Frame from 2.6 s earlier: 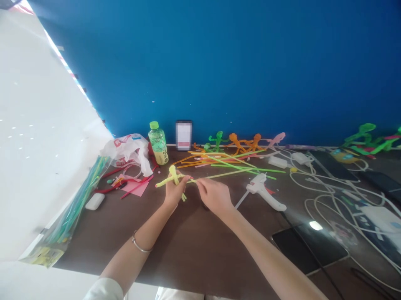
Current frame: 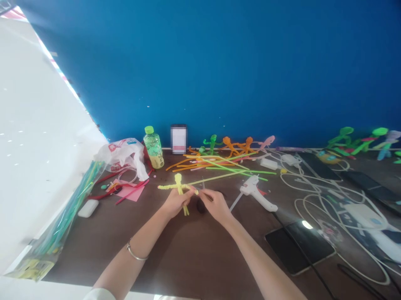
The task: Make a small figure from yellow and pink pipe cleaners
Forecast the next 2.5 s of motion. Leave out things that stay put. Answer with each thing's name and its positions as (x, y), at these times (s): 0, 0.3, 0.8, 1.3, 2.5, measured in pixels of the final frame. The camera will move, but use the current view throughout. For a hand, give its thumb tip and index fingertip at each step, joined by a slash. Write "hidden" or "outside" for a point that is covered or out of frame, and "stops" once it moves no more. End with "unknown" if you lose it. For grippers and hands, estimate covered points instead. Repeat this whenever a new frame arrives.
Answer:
left hand: (194, 190)/(194, 191) (194, 187)/(195, 189) (200, 195)/(199, 197) (195, 192)/(195, 193) (195, 190)/(196, 191)
right hand: (201, 192)/(197, 198) (195, 193)/(193, 203) (209, 190)/(203, 187) (198, 199)/(197, 195) (201, 194)/(198, 196)

